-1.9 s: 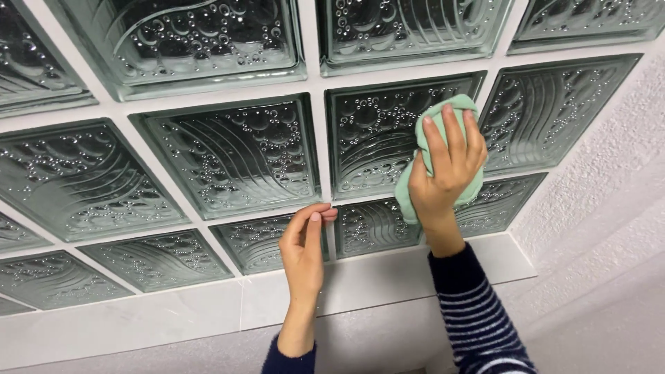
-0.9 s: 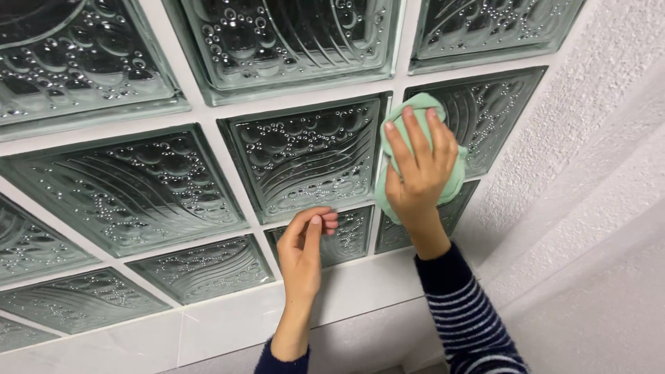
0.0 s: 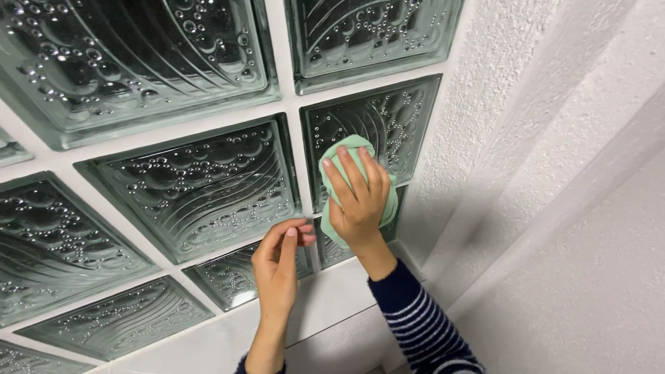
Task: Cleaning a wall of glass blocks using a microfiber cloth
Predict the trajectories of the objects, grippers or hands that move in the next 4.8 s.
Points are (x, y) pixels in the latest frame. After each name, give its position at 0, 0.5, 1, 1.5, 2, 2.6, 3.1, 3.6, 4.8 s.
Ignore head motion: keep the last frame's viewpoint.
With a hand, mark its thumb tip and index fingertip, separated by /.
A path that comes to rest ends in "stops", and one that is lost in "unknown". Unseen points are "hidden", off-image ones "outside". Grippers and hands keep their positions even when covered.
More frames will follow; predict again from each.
mint green microfiber cloth: (357, 187) (412, 150) (383, 195) (350, 209) (367, 227) (368, 237) (337, 226) (338, 235) (248, 266)
left hand: (291, 230)/(305, 223) (316, 235)/(328, 227) (312, 239)/(324, 232) (282, 263)/(296, 253) (272, 267)/(286, 259) (286, 259)/(300, 253) (272, 268)/(285, 260) (263, 272)/(275, 265) (155, 301)/(172, 290)
right hand: (340, 187)/(325, 162) (411, 127)/(420, 94) (361, 194)/(367, 171) (330, 215)/(317, 201) (347, 226)/(329, 219) (326, 256)/(318, 252) (293, 243)/(285, 236) (296, 251)/(286, 243) (206, 285)/(196, 281)

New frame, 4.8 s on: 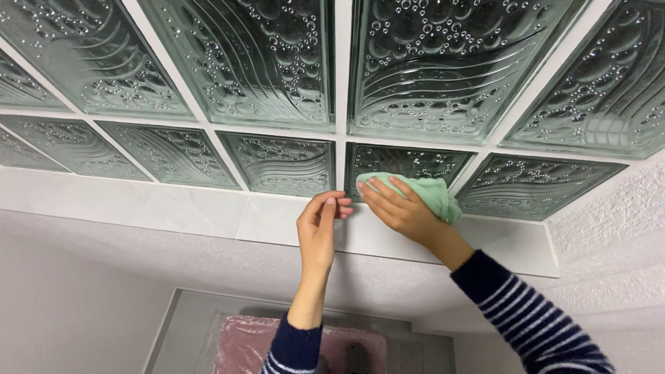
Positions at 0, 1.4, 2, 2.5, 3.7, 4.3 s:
mint green microfiber cloth: (414, 195) (400, 171) (423, 157) (428, 176) (376, 150) (379, 152)
left hand: (330, 199)/(344, 194) (319, 200)/(333, 195) (329, 198)/(342, 193) (334, 193)/(346, 188) (305, 198)/(315, 190) (279, 197)/(290, 189)
right hand: (369, 199)/(361, 194) (353, 172)/(343, 162) (378, 161)/(369, 151) (384, 184)/(377, 180) (335, 157)/(327, 151) (341, 166)/(332, 162)

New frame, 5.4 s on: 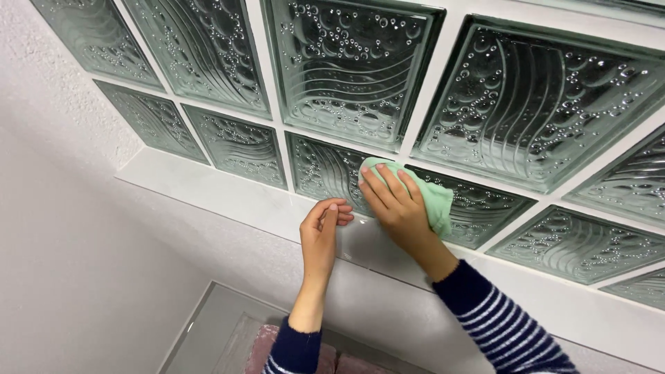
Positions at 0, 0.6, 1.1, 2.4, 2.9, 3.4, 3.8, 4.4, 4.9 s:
mint green microfiber cloth: (412, 194) (375, 188) (368, 205) (372, 188) (376, 171) (361, 192) (373, 165) (373, 184) (349, 158)
left hand: (333, 205)/(345, 201) (281, 187)/(295, 186) (276, 187)/(289, 188) (270, 197)/(284, 197) (267, 197)/(280, 196) (274, 196)/(287, 195) (275, 194)/(289, 191) (276, 197)/(288, 193) (272, 191)/(285, 187)
right hand: (367, 191)/(359, 182) (340, 185)/(330, 175) (333, 210)/(323, 201) (332, 187)/(325, 181) (339, 165)/(332, 156) (323, 195)/(315, 187) (333, 163)/(325, 154) (339, 194)/(329, 185) (316, 158)/(303, 149)

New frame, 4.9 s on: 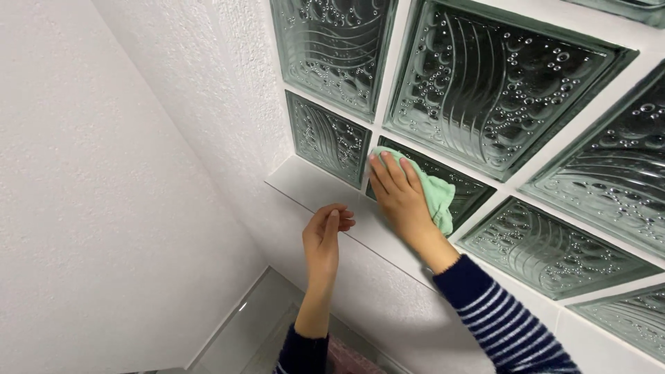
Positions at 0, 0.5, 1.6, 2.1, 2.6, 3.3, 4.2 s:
mint green microfiber cloth: (417, 187) (444, 218) (389, 185) (375, 201) (338, 175) (344, 164) (334, 154)
left hand: (333, 210)/(346, 208) (340, 206)/(352, 205) (303, 200)/(316, 197) (268, 196)/(282, 194) (255, 201)/(268, 198) (260, 197)/(273, 194) (252, 198)/(266, 194)
right hand: (380, 181)/(368, 169) (403, 216)/(396, 206) (349, 175)/(342, 164) (339, 202)/(332, 191) (302, 174)/(294, 166) (304, 157)/(298, 147) (296, 141)/(289, 134)

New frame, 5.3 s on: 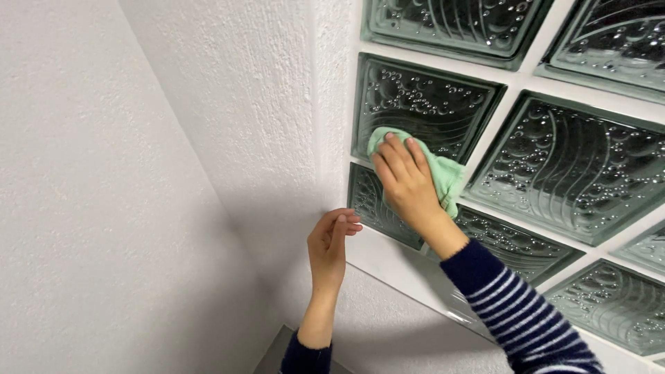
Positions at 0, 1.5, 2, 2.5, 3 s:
mint green microfiber cloth: (421, 168) (448, 110) (473, 117) (458, 126) (593, 17)
left hand: (342, 216)/(354, 214) (345, 178)/(358, 174) (344, 184)/(357, 180) (346, 185)/(359, 182) (381, 160)/(395, 154)
right hand: (382, 163)/(372, 156) (407, 101)/(388, 92) (434, 110)/(412, 100) (412, 121)/(400, 114) outside

